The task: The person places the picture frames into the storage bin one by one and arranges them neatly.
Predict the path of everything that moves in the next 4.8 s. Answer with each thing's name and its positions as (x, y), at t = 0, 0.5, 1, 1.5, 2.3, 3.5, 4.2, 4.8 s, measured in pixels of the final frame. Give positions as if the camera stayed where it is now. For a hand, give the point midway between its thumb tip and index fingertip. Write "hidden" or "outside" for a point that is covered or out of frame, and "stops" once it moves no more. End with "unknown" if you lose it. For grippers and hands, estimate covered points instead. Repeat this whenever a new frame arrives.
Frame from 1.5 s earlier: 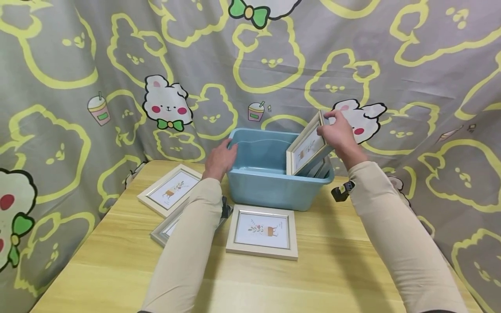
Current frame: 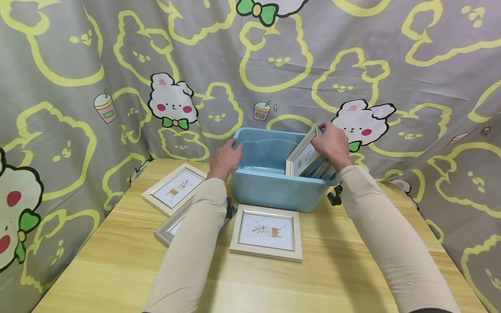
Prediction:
cream picture frame with dark sides: (305, 154) (302, 156) (301, 157) stops
right hand: (320, 133) (319, 136) (316, 141) (313, 146) (309, 143) (314, 149) (301, 183) (300, 201)

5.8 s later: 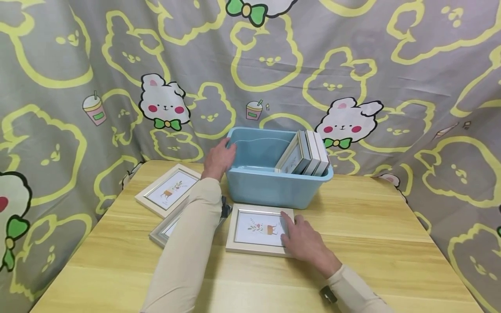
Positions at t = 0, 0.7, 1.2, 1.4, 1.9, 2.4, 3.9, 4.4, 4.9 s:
light wooden picture frame with deer print: (261, 230) (261, 229) (264, 230) (264, 229) (264, 228) (265, 228) (268, 225) (273, 229) (277, 230)
right hand: (284, 224) (285, 222) (289, 219) (290, 219) (293, 220) (293, 219) (294, 214) (293, 212) (292, 210)

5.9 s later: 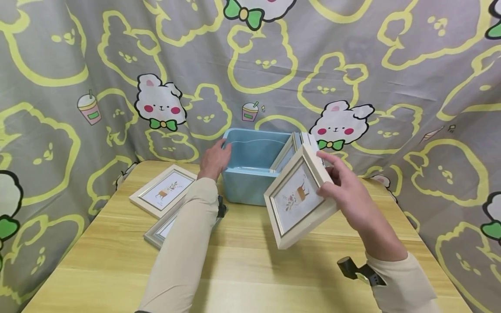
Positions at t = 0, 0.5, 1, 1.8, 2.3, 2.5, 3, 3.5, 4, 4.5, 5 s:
light wooden picture frame with deer print: (298, 196) (309, 173) (309, 157) (309, 140) (306, 137) (305, 139) (304, 142) (300, 143) (294, 147) (290, 149) (287, 152)
right hand: (319, 169) (338, 149) (339, 134) (338, 119) (334, 118) (330, 121) (326, 124) (319, 126) (311, 129) (304, 133) (299, 135)

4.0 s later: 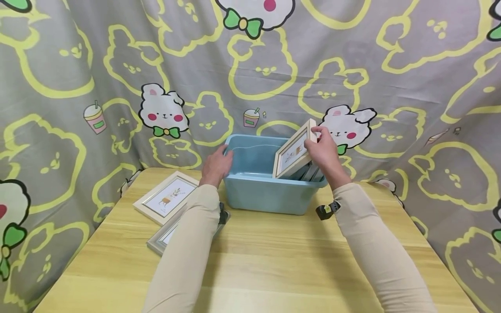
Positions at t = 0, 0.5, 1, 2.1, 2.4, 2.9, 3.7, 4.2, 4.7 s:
light wooden picture frame with deer print: (295, 152) (291, 154) (288, 158) (281, 164) stops
right hand: (312, 134) (305, 138) (300, 140) (294, 149) (293, 150) (290, 155) (297, 161) (313, 169) (317, 171)

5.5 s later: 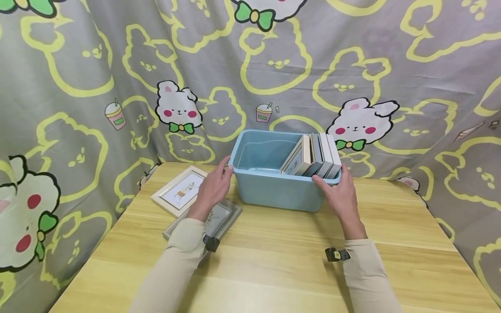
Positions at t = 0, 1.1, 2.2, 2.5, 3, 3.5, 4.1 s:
gray picture frame: (204, 224) (204, 224) (212, 223) (214, 221) (222, 216) (234, 211) (238, 207)
left hand: (230, 160) (234, 215) (235, 220) (233, 218) (234, 210) (233, 208) (221, 201)

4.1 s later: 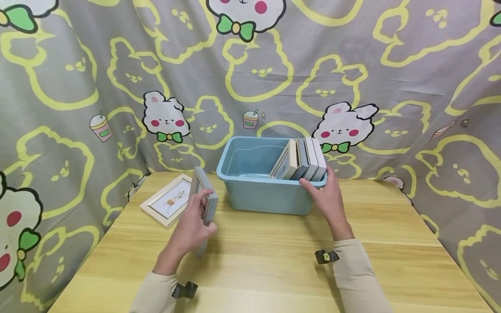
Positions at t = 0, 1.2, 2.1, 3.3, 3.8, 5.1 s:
gray picture frame: (202, 209) (198, 160) (235, 129) (268, 136) (279, 142) (286, 153)
left hand: (209, 209) (197, 157) (237, 124) (273, 133) (283, 141) (288, 154)

